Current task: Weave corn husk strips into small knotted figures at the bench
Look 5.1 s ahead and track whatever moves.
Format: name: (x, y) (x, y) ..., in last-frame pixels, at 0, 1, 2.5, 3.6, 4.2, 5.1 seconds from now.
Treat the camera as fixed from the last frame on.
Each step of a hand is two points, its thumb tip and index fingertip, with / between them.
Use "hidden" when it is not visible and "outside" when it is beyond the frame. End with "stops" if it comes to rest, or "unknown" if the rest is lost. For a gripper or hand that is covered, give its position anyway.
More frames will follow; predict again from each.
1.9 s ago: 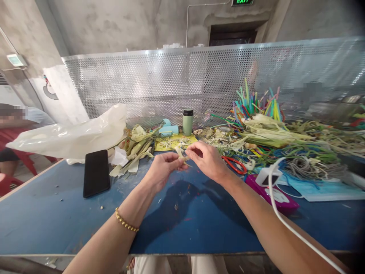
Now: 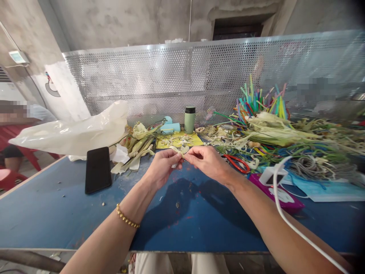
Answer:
pale corn husk strip: (180, 152) (185, 157) (185, 162) (188, 161) (188, 155) (191, 157)
left hand: (186, 155)/(182, 160) (192, 156)/(189, 160) (192, 160)/(188, 163) (193, 163)/(188, 166) (190, 157)/(186, 160) (188, 160)/(186, 161)
right hand: (184, 155)/(188, 163) (187, 151)/(191, 158) (183, 154)/(190, 160) (185, 155)/(191, 161) (181, 156)/(184, 153) (186, 157)/(190, 161)

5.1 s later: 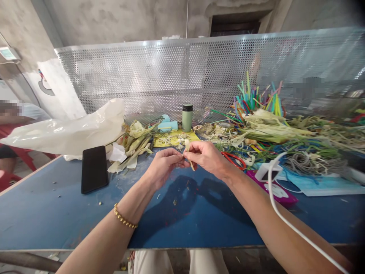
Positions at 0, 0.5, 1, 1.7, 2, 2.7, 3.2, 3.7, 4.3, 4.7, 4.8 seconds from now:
pale corn husk strip: (189, 155) (188, 152) (188, 156) (188, 155) (189, 157) (189, 159) (179, 150) stops
left hand: (185, 158)/(183, 159) (185, 157)/(182, 157) (188, 154)/(185, 160) (186, 154)/(185, 158) (191, 157)/(188, 158) (195, 161)/(191, 169) (184, 150)/(182, 160) stops

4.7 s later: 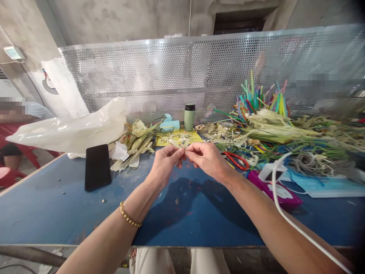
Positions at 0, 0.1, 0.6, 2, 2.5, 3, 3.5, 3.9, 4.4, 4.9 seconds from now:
pale corn husk strip: (181, 148) (181, 148) (186, 153) (190, 162) (188, 162) (189, 162) (185, 151) (190, 155) (184, 150) (186, 154)
left hand: (187, 149)/(185, 156) (186, 149)/(185, 157) (190, 150)/(187, 154) (196, 158)/(192, 162) (196, 158)/(191, 162) (198, 160)/(192, 164) (191, 153)/(186, 156) (188, 153)/(186, 153) (184, 149)/(181, 150) (188, 151)/(183, 159)
right hand: (185, 152)/(188, 160) (185, 153)/(188, 160) (185, 147)/(191, 153) (185, 149)/(191, 155) (186, 149)/(191, 156) (186, 150)/(192, 156) (182, 150)/(185, 154) (184, 150)/(187, 145) (186, 153)/(186, 155) (186, 155)/(186, 156)

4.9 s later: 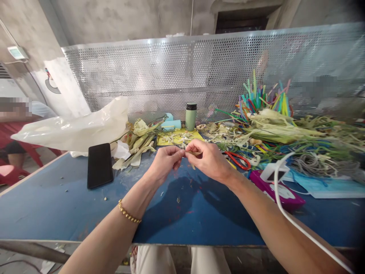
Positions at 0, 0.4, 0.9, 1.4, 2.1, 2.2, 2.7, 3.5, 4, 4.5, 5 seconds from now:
pale corn husk strip: (188, 153) (187, 153) (191, 157) (184, 150) (185, 150) (184, 151) (186, 152) (191, 159) (190, 159) (188, 161) (184, 156)
left hand: (190, 151)/(184, 159) (187, 149)/(183, 157) (192, 150)/(191, 159) (186, 146)/(184, 150) (187, 148)/(186, 154) (187, 148)/(186, 154) (187, 148)/(186, 155) (193, 150)/(191, 155) (195, 154)/(191, 159) (194, 158)/(186, 154) (191, 156)/(185, 155)
right hand: (187, 154)/(188, 155) (187, 153)/(188, 153) (187, 157)/(187, 155) (183, 150)/(188, 149) (184, 153)/(186, 158) (184, 153)/(186, 157) (184, 147)/(191, 156) (187, 143)/(193, 151) (188, 144)/(193, 152) (184, 152)/(187, 157) (184, 151)/(186, 157)

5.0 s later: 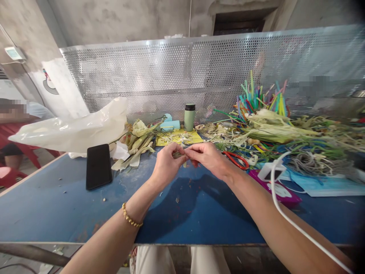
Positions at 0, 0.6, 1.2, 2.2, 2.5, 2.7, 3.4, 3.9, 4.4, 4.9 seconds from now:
left hand: (190, 156)/(184, 155) (190, 156)/(186, 145) (192, 156)/(188, 149) (186, 155)/(185, 148) (188, 154)/(186, 155) (189, 155)/(188, 157) (190, 156)/(187, 156) (189, 161)/(188, 156) (190, 154)/(185, 149) (192, 160)/(189, 152)

